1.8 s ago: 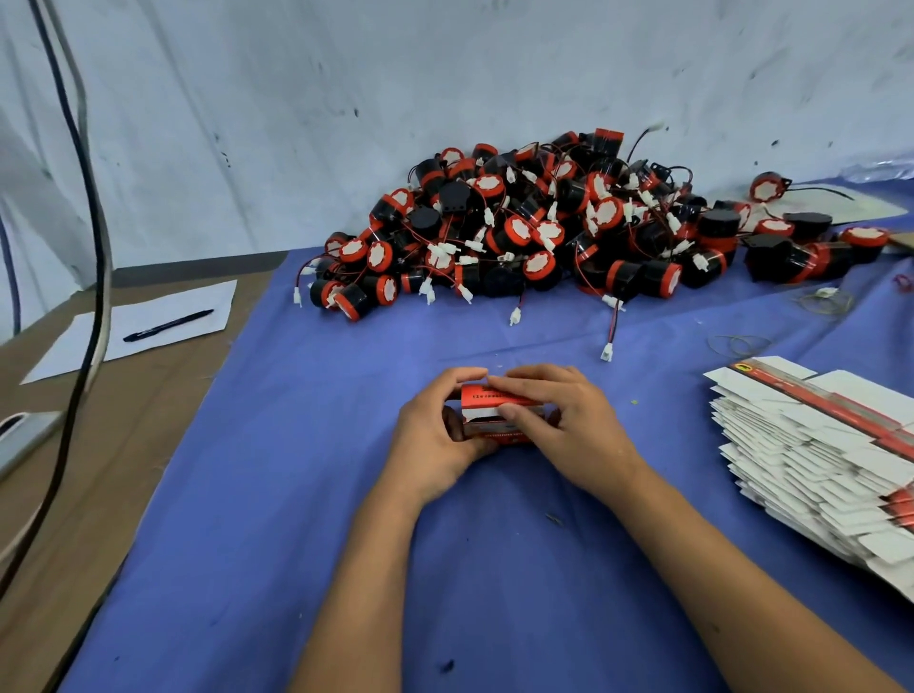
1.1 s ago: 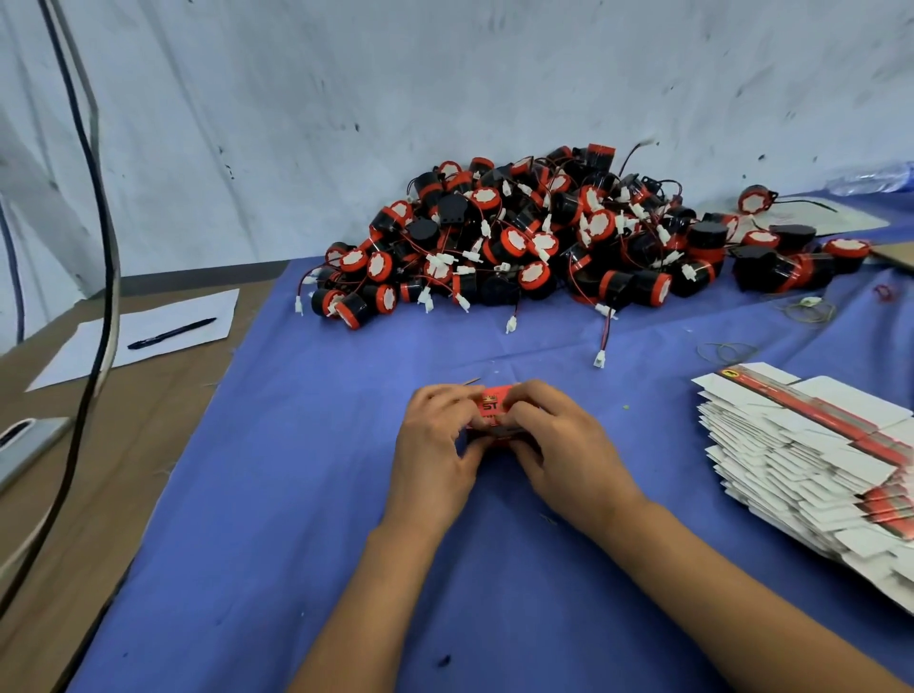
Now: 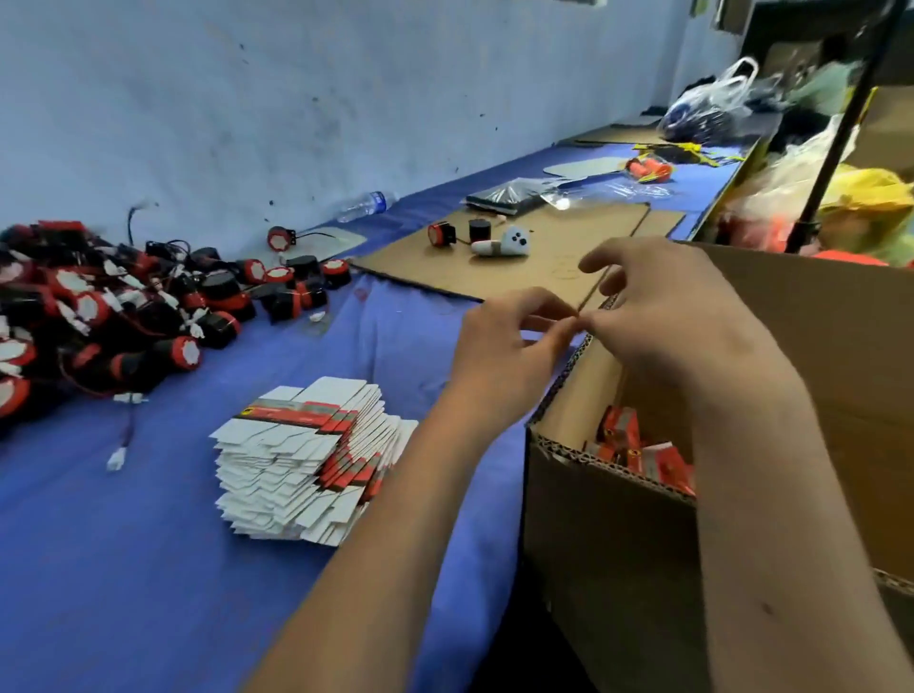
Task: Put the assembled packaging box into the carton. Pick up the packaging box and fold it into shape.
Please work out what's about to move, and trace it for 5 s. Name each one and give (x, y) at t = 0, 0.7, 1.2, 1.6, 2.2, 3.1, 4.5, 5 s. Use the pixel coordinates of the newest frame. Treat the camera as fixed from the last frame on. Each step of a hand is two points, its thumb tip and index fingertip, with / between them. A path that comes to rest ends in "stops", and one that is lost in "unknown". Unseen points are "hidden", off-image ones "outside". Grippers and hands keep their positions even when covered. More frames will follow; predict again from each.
red and white packaging box: (297, 413) (230, 384) outside outside outside outside outside outside
left hand: (570, 321)/(576, 324) (196, 396)/(163, 380) outside outside outside outside outside outside
right hand: (581, 315)/(577, 261) (202, 439)/(237, 356) outside outside outside outside outside outside

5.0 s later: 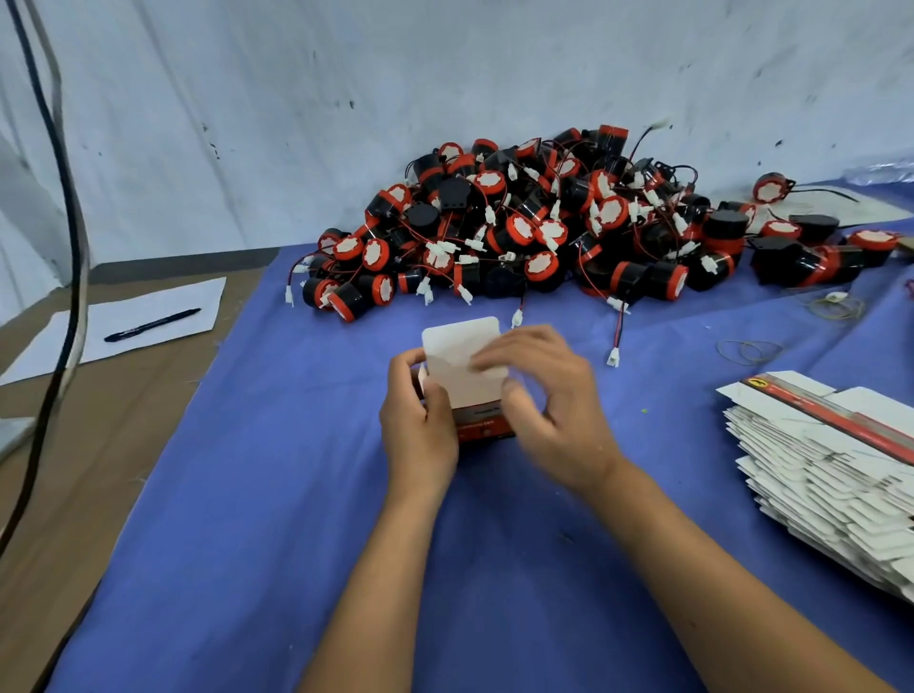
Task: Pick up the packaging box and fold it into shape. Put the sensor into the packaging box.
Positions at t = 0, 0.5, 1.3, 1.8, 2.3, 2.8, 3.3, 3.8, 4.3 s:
red and white packaging box: (468, 389) (464, 381) (436, 390) (439, 393) (465, 412) (483, 400) (487, 397) (491, 388) (490, 411)
black and red wired sensor: (541, 269) (536, 319) (524, 428) (522, 367) (463, 387) (479, 410) (490, 412) hidden hidden
left hand: (427, 380)/(433, 362) (428, 378)/(432, 360) (391, 390)/(394, 378) (396, 384)/(402, 378) (432, 394)/(452, 386) (468, 396)/(467, 379) (504, 387)/(478, 393) (485, 388)/(475, 403) (506, 440)/(504, 394)
right hand: (511, 376)/(481, 372) (560, 291)/(521, 248) (550, 463)/(540, 404) (509, 399)/(522, 345) (471, 415)/(449, 360) (546, 394)/(523, 377) (504, 357)/(505, 377) (476, 370)/(494, 405) (469, 409)/(456, 412)

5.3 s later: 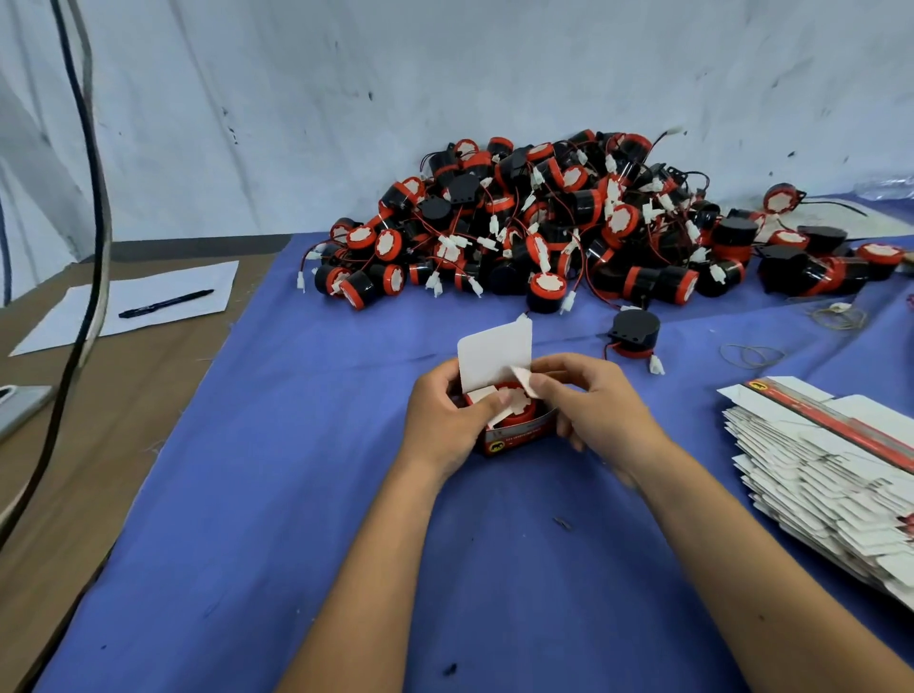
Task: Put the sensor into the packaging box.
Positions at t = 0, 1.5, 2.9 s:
red and white packaging box: (503, 403) (500, 416) outside
left hand: (506, 394)/(497, 369) (500, 445)/(495, 377) outside
right hand: (534, 376)/(527, 374) (511, 412)/(484, 380) outside

